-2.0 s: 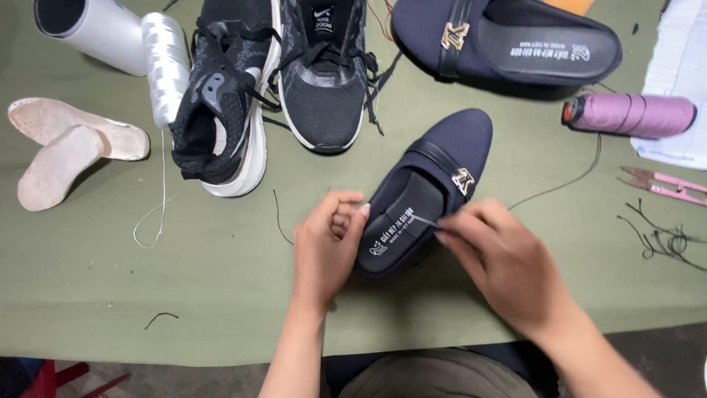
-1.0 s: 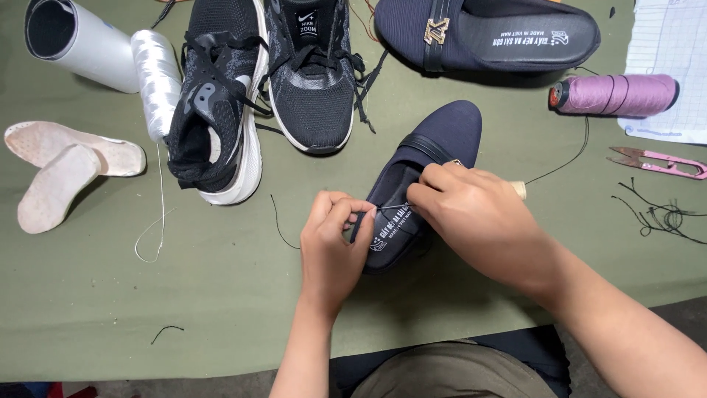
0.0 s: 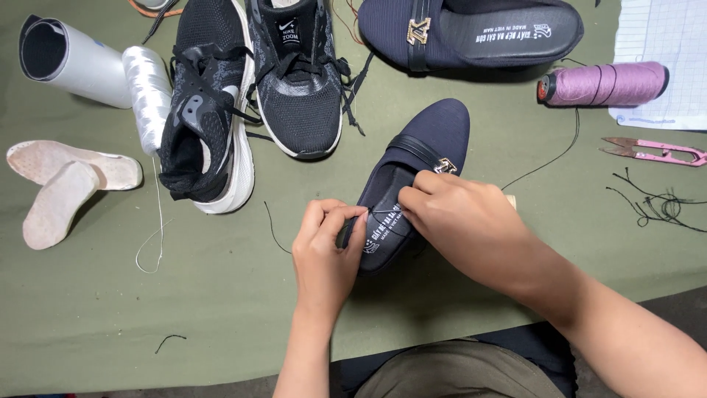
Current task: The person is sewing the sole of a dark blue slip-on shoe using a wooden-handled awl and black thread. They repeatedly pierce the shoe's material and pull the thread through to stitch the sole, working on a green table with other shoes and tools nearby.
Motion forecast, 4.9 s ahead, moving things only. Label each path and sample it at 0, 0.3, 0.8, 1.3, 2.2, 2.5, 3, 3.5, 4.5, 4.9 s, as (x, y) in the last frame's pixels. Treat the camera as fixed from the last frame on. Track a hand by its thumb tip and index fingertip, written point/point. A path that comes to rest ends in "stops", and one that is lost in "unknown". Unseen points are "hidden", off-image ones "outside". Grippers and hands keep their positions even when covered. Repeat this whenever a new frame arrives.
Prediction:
wooden-handled awl: (506, 201) (499, 194) (520, 204) (540, 212) stops
right hand: (410, 205)/(430, 217) (433, 205)/(423, 215) (456, 191)/(455, 193) (402, 228)/(409, 222) (379, 211)/(381, 214) (376, 211)/(380, 214) (373, 211)/(375, 214) (376, 212)/(376, 212) (379, 208)/(377, 208) (389, 208)/(381, 194)

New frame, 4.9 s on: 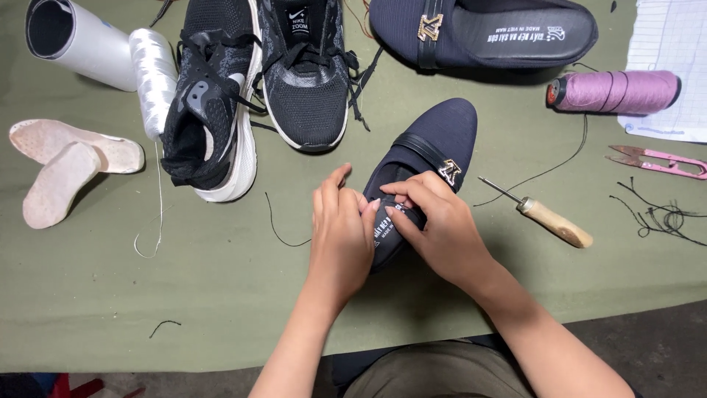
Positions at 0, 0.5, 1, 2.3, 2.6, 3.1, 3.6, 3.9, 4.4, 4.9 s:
dark blue slip-on shoe with gold buckle: (420, 174) (420, 177) (415, 181) (412, 152) (426, 154) (445, 148) (444, 149) (442, 152) (434, 149) (432, 149)
black stitching thread: (378, 201) (354, 219) (342, 228) (325, 214) (362, 212) (352, 211) (357, 220) (339, 226) (354, 223) (317, 267)
left hand: (371, 203)/(363, 215) (373, 212)/(358, 200) (316, 261)/(314, 270) (370, 225)/(354, 198) (421, 235)/(393, 213) (419, 219)/(409, 202) (418, 216)/(408, 220) (398, 219)/(400, 233) (395, 241)/(396, 254) (401, 226)/(393, 210)
right hand: (392, 205)/(384, 191) (397, 208)/(389, 192) (401, 211)/(394, 195) (409, 180)/(401, 185) (471, 247)/(471, 237) (441, 219)/(449, 198) (422, 232)/(437, 226) (417, 227)/(433, 237) (417, 226)/(435, 233) (413, 237)/(436, 242)

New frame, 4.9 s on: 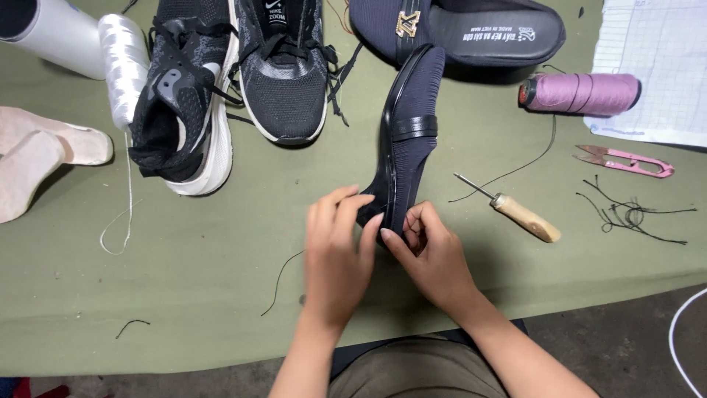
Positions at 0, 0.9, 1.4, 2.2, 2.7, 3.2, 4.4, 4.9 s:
dark blue slip-on shoe with gold buckle: (407, 144) (423, 144) (422, 150) (432, 141) (439, 154) (440, 154) (436, 148) (436, 148)
black stitching thread: (289, 261) (326, 244) (320, 253) (338, 242) (321, 255) (341, 243) (348, 242) (349, 240)
left hand: (374, 219)/(367, 203) (390, 203)/(395, 218) (386, 201)/(390, 212) (411, 202)/(410, 222) (418, 246)/(409, 256) (402, 192)/(420, 214) (401, 185)/(420, 210) (395, 183)/(410, 212)
right hand: (387, 231)/(410, 236) (417, 221)/(432, 223) (409, 216)/(427, 227) (430, 222)/(440, 230) (434, 239)/(455, 237) (437, 229)/(450, 236) (428, 231)/(452, 244) (432, 224)/(449, 244)

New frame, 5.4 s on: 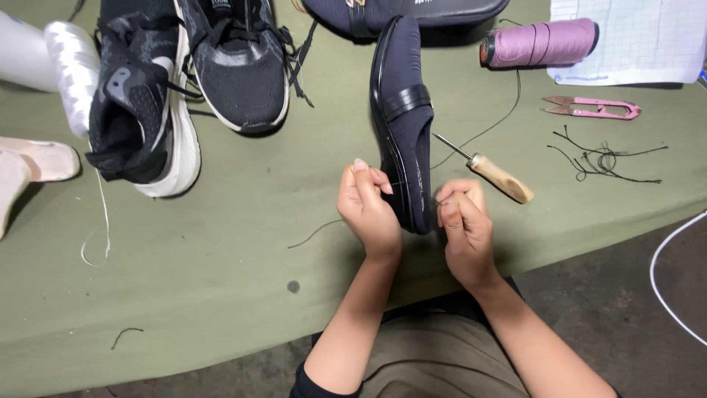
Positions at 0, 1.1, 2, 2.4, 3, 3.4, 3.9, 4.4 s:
dark blue slip-on shoe with gold buckle: (403, 124) (404, 138) (379, 131) (364, 134) (359, 132) (362, 129) stops
black stitching thread: (393, 184) (380, 252) (329, 202) (303, 176) stops
left hand: (358, 164)/(379, 191) (382, 332)/(380, 292) (334, 177)/(347, 164) (338, 193)/(320, 190) (322, 210)/(315, 201) (334, 210)/(317, 193) (339, 231)/(326, 231) (321, 224)/(318, 206)
right hand: (450, 194)/(444, 227) (441, 176)/(436, 209) (306, 292)/(316, 303) (359, 273)/(349, 263) (401, 195)/(425, 132) (412, 187)/(431, 125) (424, 175)/(418, 177) (381, 198)/(387, 221)

